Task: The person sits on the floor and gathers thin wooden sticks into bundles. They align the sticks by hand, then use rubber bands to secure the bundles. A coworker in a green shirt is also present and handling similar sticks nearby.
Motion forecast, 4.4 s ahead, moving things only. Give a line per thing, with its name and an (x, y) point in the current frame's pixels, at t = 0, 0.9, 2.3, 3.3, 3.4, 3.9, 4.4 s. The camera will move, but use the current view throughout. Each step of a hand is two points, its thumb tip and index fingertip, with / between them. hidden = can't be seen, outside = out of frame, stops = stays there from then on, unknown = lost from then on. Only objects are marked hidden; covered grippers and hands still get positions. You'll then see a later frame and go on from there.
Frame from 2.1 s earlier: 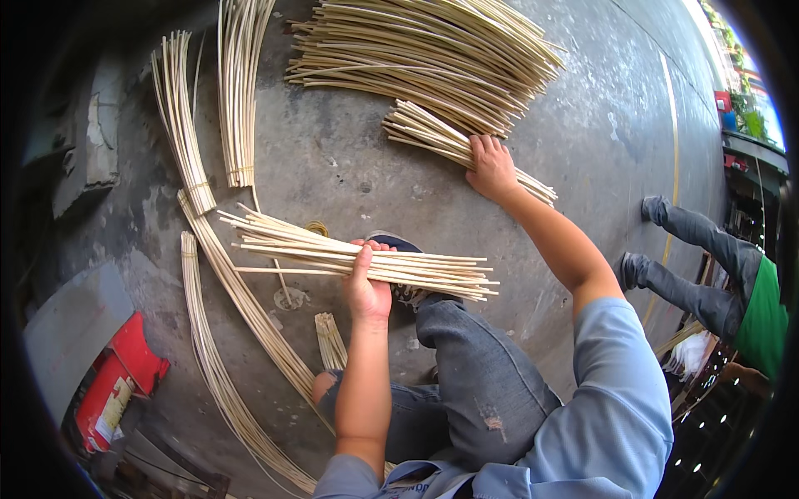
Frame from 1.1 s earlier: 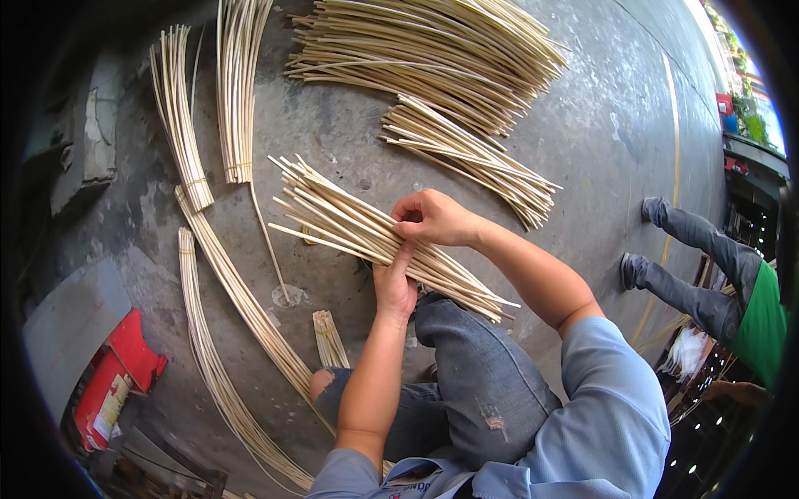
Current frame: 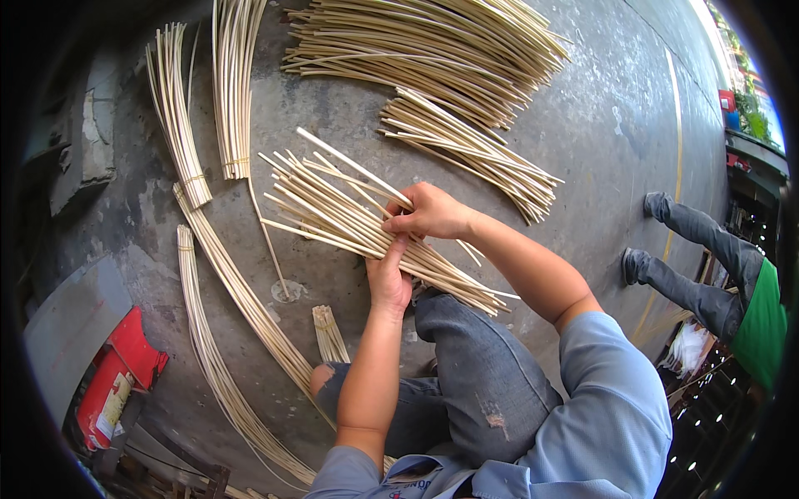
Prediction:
bundle of short wooden sticks: (385, 232) (382, 228) (384, 222) (388, 220) (388, 219) (392, 218) (398, 214)
right hand: (386, 227)/(391, 226) (390, 231)/(391, 224) (385, 235)/(390, 227) (393, 230)/(397, 223) (395, 222)/(399, 221) (390, 232)/(393, 223) (401, 205)/(405, 205)

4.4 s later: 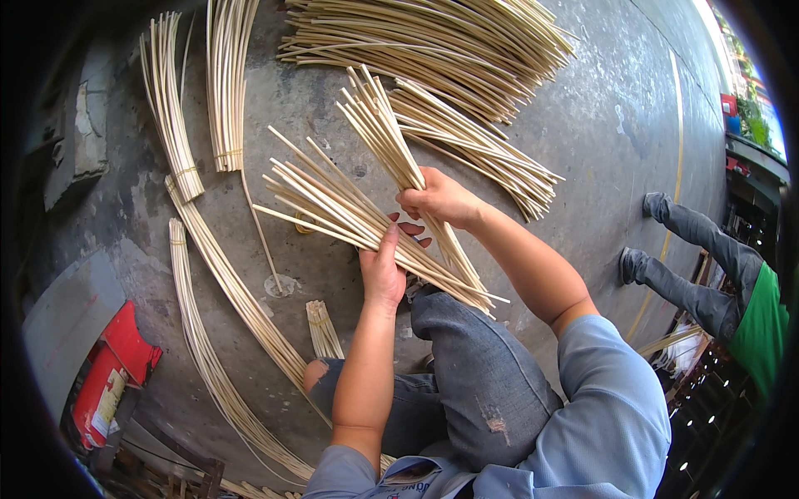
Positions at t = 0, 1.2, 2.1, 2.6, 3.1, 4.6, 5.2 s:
left hand: (394, 225)/(399, 209) (401, 222)/(405, 209) (402, 225)/(409, 217) (395, 226)/(403, 215) (401, 227)/(405, 213) (406, 231)/(419, 226) (410, 232)/(423, 230)
right hand: (396, 201)/(400, 201) (394, 220)/(396, 218) (392, 226)/(394, 222) (392, 214)/(393, 211) (392, 224)/(398, 222) (394, 223)/(396, 219) (388, 242)/(389, 233)

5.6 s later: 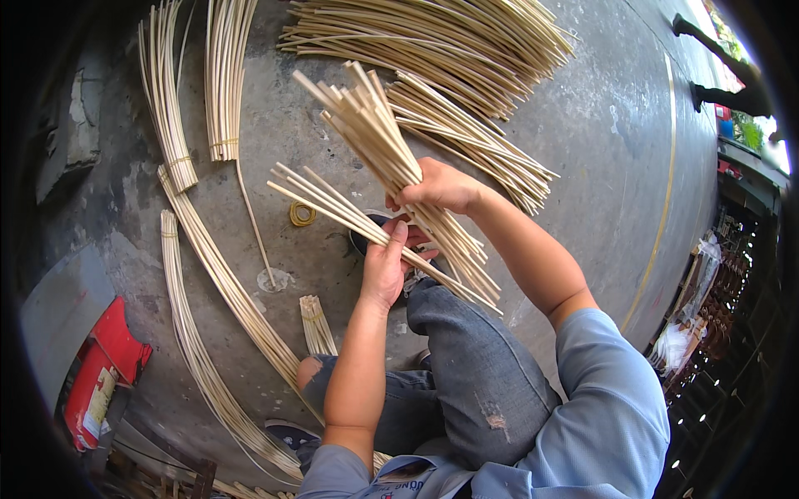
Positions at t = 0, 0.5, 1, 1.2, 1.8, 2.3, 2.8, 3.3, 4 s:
bundle of short wooden sticks: (406, 187) (406, 191) (389, 200) (390, 196) (400, 193) (394, 208) (408, 193) (415, 213) (400, 214)
single thin wooden stick: hidden hidden hidden hidden hidden hidden (368, 254) (363, 232) (365, 202)
left hand: (400, 220)/(414, 213) (382, 220)/(397, 211) (405, 223)/(420, 231) (402, 224)/(423, 229) (410, 225)/(439, 241) (415, 229)/(442, 250) (388, 237)/(421, 243) (363, 205)/(402, 208) (399, 186)/(422, 179)
right hand: (400, 203)/(394, 199) (391, 213)/(389, 209) (388, 234)/(390, 228) (390, 226)/(390, 218) (396, 226)/(389, 218) (399, 243)/(397, 238) (407, 221)/(407, 218) (409, 227)/(419, 191) (503, 185)/(511, 157)

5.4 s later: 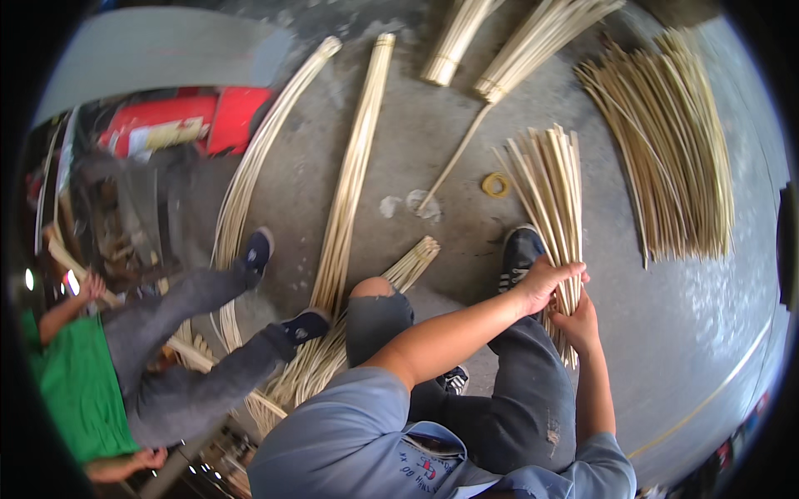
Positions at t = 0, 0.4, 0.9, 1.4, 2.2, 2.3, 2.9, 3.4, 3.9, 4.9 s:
bundle of short wooden sticks: (558, 237) (552, 226) (527, 227) (472, 105) outside (95, 352) (282, 184) (226, 169) (219, 163) (109, 275)
left hand: (582, 265)/(583, 261) (575, 255)/(580, 242) (562, 250)/(559, 242) (438, 277)/(432, 257) (386, 303)/(385, 295) (389, 305)/(387, 296) (406, 314)/(402, 301) (373, 331)/(372, 323) (376, 331)/(375, 320) (396, 310)/(393, 301)
right hand: (552, 309)/(558, 286) (544, 313)/(545, 300) (532, 310)/(536, 290) (528, 243)/(528, 234) (179, 488)/(131, 423) (211, 372)/(197, 342) (328, 230)/(337, 224) (227, 218)/(234, 217) (223, 216)/(232, 212) (200, 332)/(200, 312)

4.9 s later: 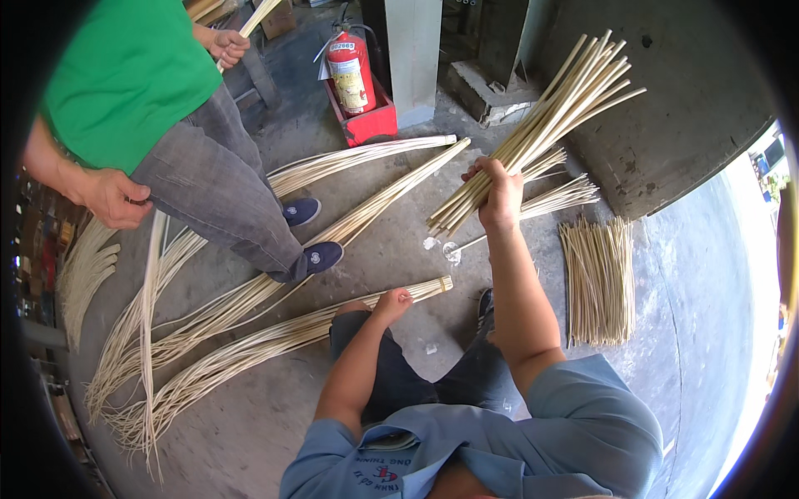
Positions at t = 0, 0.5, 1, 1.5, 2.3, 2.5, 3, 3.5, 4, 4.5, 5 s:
bundle of short wooden sticks: (537, 135) (559, 123) (558, 113) (562, 114) (564, 111) (562, 113) (587, 139) (607, 175) (635, 163) (636, 170) (619, 180)
right hand: (481, 160)/(485, 158) (495, 155)/(496, 154) (490, 158)/(491, 157) (488, 159)/(490, 157) (494, 159)/(497, 155) (496, 159)/(499, 158) (526, 154)/(528, 152) (567, 161)/(572, 158) (570, 156)/(572, 157) (568, 161)/(573, 160) (573, 164)/(573, 164)

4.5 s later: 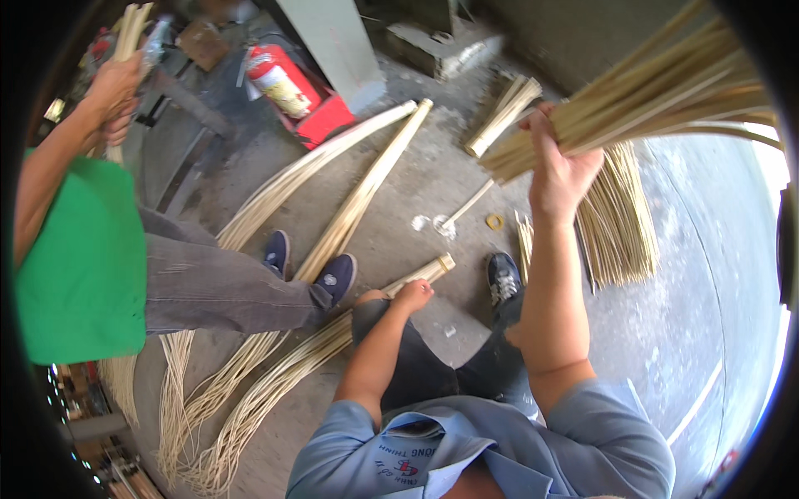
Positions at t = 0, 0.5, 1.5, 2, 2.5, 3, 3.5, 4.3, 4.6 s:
bundle of short wooden sticks: (630, 106) (611, 125) (607, 131) (631, 121) (602, 121) (591, 129) (629, 117) (629, 120) (633, 125)
right hand: (538, 113)/(544, 110) (545, 116)/(545, 115) (553, 118)/(555, 114) (553, 123)/(556, 122) (554, 124)/(551, 113) (558, 116)/(549, 115) (549, 127)/(549, 125) (548, 127)/(551, 127) (552, 128)/(555, 128)

